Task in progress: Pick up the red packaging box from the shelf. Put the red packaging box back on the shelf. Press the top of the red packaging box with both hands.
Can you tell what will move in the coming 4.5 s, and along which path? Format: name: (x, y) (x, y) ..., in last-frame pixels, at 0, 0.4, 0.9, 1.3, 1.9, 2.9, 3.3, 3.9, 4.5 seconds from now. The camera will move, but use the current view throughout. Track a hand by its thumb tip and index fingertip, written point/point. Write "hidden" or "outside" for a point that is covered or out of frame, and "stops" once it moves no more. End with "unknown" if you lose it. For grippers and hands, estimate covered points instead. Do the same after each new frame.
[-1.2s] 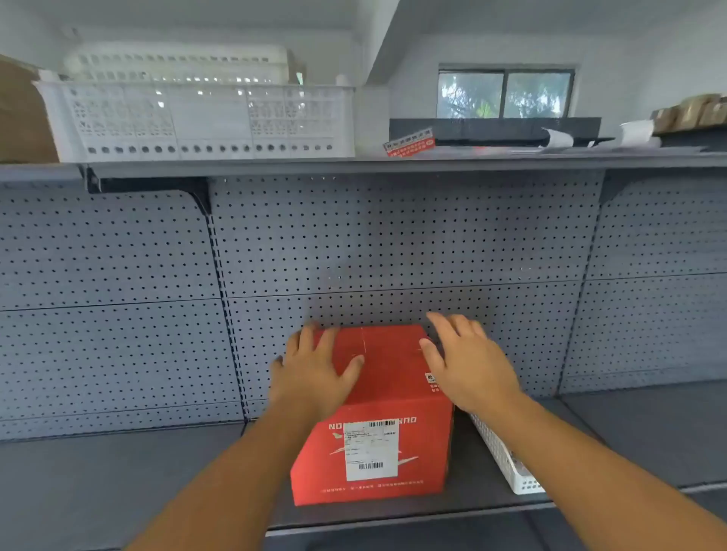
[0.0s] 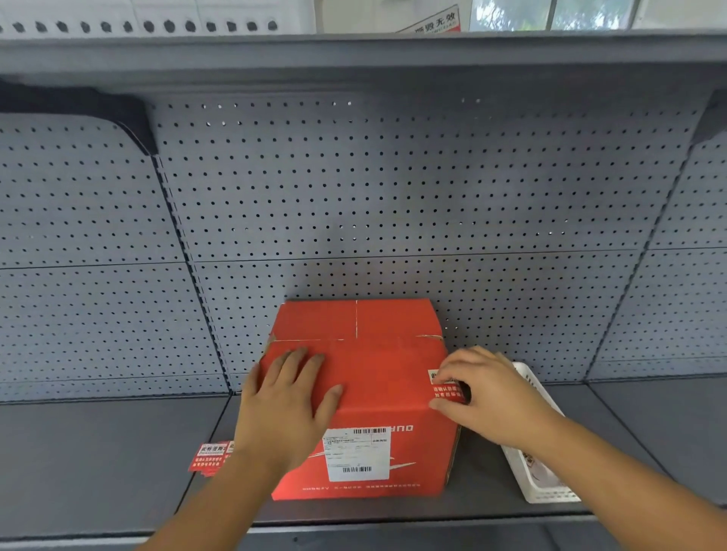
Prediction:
red and white seal sticker: (445, 385) (445, 383) (438, 378) (450, 378) (472, 378) (479, 342) (375, 319) (357, 319) (357, 316)
left hand: (337, 385)/(320, 360) (335, 384)/(320, 360) (336, 384)/(320, 360) (336, 386)/(320, 361) (335, 385)/(319, 361) (335, 383)/(323, 364) (362, 319)/(365, 333) (335, 316)/(343, 323) (335, 305)/(327, 329)
right hand: (430, 403)/(431, 382) (432, 394)/(432, 382) (442, 387)/(450, 397) (465, 379)/(471, 395) (498, 381)/(496, 393) (493, 348)/(487, 360) (388, 324)/(391, 333) (374, 311)/(380, 301) (378, 309)/(386, 330)

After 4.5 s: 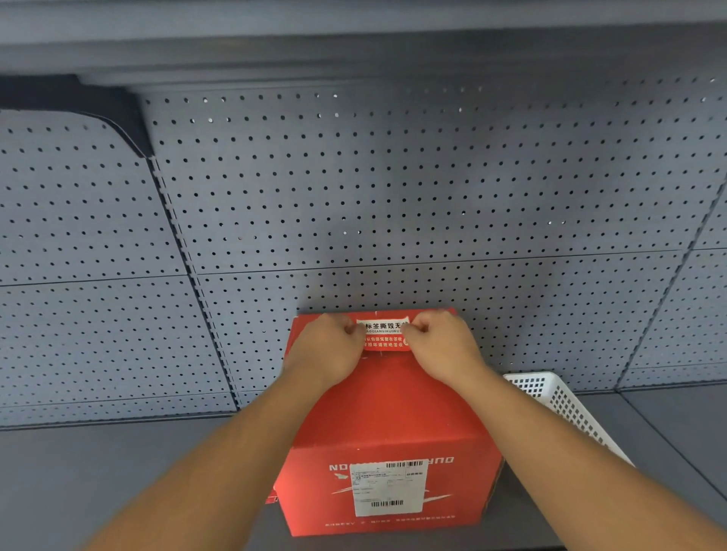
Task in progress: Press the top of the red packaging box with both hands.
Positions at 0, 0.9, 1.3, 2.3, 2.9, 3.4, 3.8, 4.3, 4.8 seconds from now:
red and white seal sticker: (384, 334) (385, 354) stops
left hand: (358, 321)/(350, 350) (359, 349)/(342, 363) (360, 347)/(346, 363) (372, 366)/(381, 342) (382, 373)/(394, 355) (366, 361)/(348, 392) (381, 378)/(387, 371) (365, 369)/(362, 373) (378, 375)/(371, 338)
right hand: (407, 325)/(417, 349) (404, 340)/(410, 356) (403, 344)/(409, 354) (397, 358)/(392, 339) (401, 368)/(389, 347) (413, 370)/(421, 382) (400, 375)/(391, 369) (412, 362)/(408, 356) (400, 366)/(399, 335)

